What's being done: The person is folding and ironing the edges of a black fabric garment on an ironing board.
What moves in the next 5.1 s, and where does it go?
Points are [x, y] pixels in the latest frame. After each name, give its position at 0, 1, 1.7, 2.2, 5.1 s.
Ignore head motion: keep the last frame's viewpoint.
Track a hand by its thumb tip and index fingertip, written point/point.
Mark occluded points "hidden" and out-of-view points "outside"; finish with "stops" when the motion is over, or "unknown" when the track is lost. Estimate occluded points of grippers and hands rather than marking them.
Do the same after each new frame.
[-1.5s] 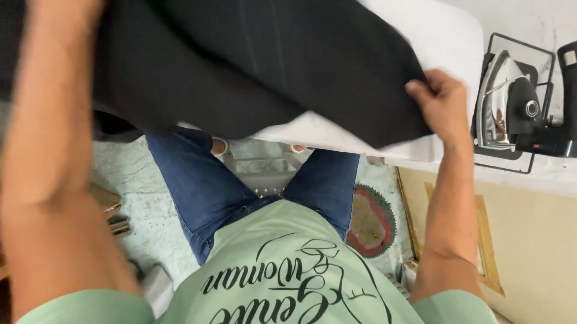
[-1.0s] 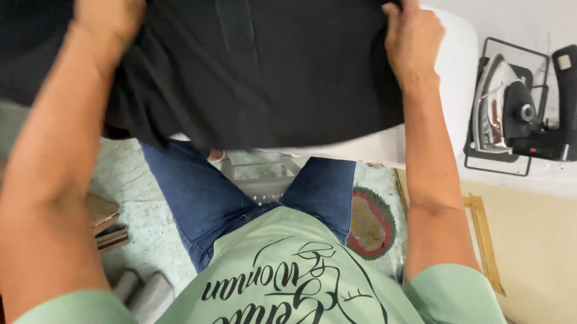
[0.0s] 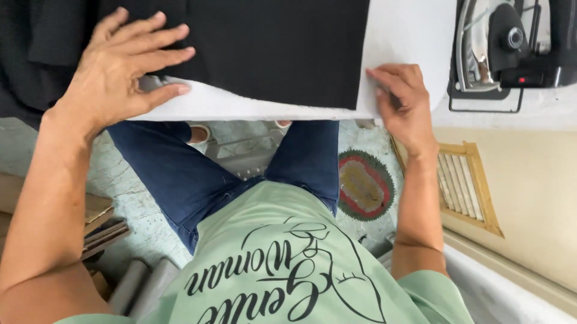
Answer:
black fabric garment: [212, 45] [204, 45] [207, 46] [207, 48] [223, 29]
left hand: [190, 89]/[198, 53] [345, 103]/[337, 91] [343, 88]/[334, 87] [351, 126]/[352, 99] [360, 102]/[361, 61]
right hand: [385, 92]/[368, 74] [361, 97]/[359, 91] [358, 82]/[368, 90] [353, 81]/[367, 89] [555, 14]/[557, 26]

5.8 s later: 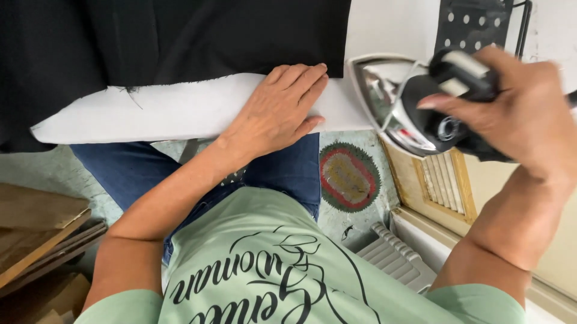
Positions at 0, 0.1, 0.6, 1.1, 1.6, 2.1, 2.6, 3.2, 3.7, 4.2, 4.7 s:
black fabric garment: [162, 45] [164, 44] [161, 43] [157, 43] [157, 46] [154, 45] [151, 47] [141, 44] [138, 44] [140, 46] [130, 43]
chrome steam iron with black handle: [431, 106] [416, 107] [401, 99] [394, 93] [389, 89] [378, 89] [371, 88] [361, 87] [358, 87] [349, 84] [343, 83]
left hand: [322, 119]/[324, 80] [323, 117]/[323, 80] [291, 75]/[295, 59] [291, 74]/[276, 72] [292, 70]/[276, 66] [285, 78]/[265, 65] [277, 67]/[260, 63] [261, 78]/[238, 67] [257, 64]/[233, 63] [259, 64]/[234, 61] [248, 72]/[224, 63]
right hand: [429, 100]/[469, 74] [412, 113]/[437, 79] [396, 111]/[428, 82] [394, 113]/[418, 81] [388, 105]/[416, 72] [378, 104]/[405, 72] [376, 106]/[397, 72] [365, 104]/[384, 74] [360, 106]/[385, 74] [351, 103]/[374, 71] [342, 97]/[369, 68]

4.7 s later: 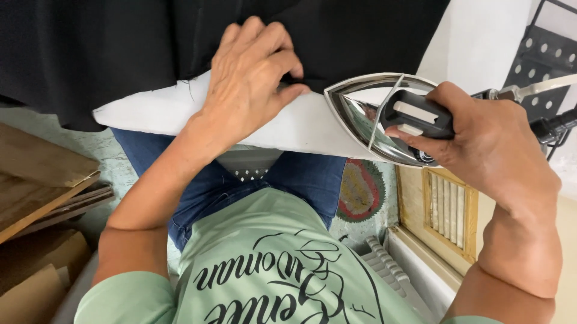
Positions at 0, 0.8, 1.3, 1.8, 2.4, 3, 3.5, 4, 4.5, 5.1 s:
black fabric garment: [202, 40] [189, 41] [187, 42] [170, 42] [164, 43] [108, 41] [108, 38] [104, 36] [94, 16] [99, 3]
chrome steam iron with black handle: [401, 120] [396, 120] [389, 115] [388, 113] [374, 113] [368, 112] [371, 117] [368, 117] [368, 110] [362, 103]
left hand: [309, 89]/[290, 77] [293, 71]/[281, 66] [294, 74]/[279, 68] [285, 72]/[267, 68] [280, 57]/[256, 57] [242, 60]/[234, 49] [204, 25]/[210, 53] [226, 43]/[227, 52] [223, 34]/[225, 46] [232, 43]/[217, 41]
right hand: [398, 134]/[433, 112] [397, 143]/[428, 111] [386, 140]/[421, 109] [391, 129]/[424, 104] [382, 136]/[408, 99] [372, 115]/[401, 95] [378, 106]/[396, 73] [377, 100]/[412, 96] [386, 100]/[419, 106] [366, 126]/[397, 111]

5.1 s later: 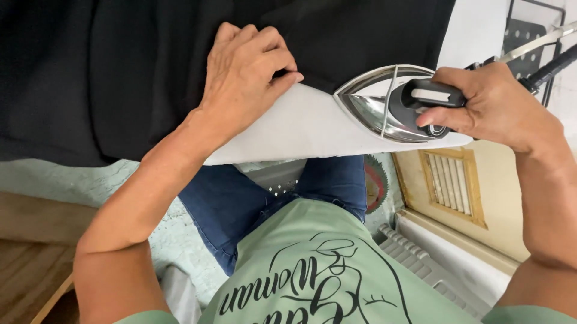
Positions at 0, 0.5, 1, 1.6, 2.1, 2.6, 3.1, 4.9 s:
black fabric garment: [189, 63] [192, 61] [162, 57] [167, 58] [170, 60] [152, 58] [143, 57] [228, 26]
chrome steam iron with black handle: [411, 103] [405, 102] [392, 104] [381, 102] [377, 102] [367, 99] [359, 98] [343, 89]
left hand: [301, 75]/[289, 76] [296, 70]/[284, 73] [282, 84]/[277, 68] [287, 66]/[270, 68] [283, 60]/[263, 58] [267, 70]/[251, 55] [261, 60]/[246, 58] [162, 27]/outside
right hand: [423, 121]/[441, 104] [411, 129]/[425, 109] [400, 125]/[421, 108] [388, 113]/[410, 101] [385, 121]/[396, 99] [367, 105]/[392, 94] [364, 102]/[394, 91] [332, 70]/[364, 31]

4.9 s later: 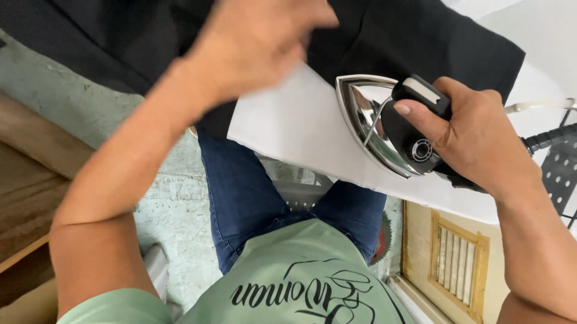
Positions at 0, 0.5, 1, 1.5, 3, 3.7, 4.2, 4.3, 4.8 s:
black fabric garment: [329, 45] [319, 39] [310, 31] [306, 35] [301, 23] [294, 13] [295, 11] [293, 15] [216, 51]
chrome steam iron with black handle: [404, 129] [404, 132] [399, 127] [402, 125] [391, 119] [373, 106] [361, 99] [362, 100] [355, 102]
left hand: [279, 28]/[320, 3] [310, 54]/[296, 56] [296, 59]/[276, 49] [296, 63]/[277, 57] [273, 54]/[259, 44] [266, 42]/[252, 42] [264, 41]/[252, 32] [259, 45]/[253, 37] [233, 3]/[195, 13]
right hand: [404, 108]/[438, 88] [411, 116]/[436, 109] [405, 119]/[429, 119] [407, 118]/[432, 112] [379, 120]/[408, 101] [359, 105]/[406, 91] [338, 86]/[385, 79] [333, 77]/[379, 70] [314, 56]/[348, 78]

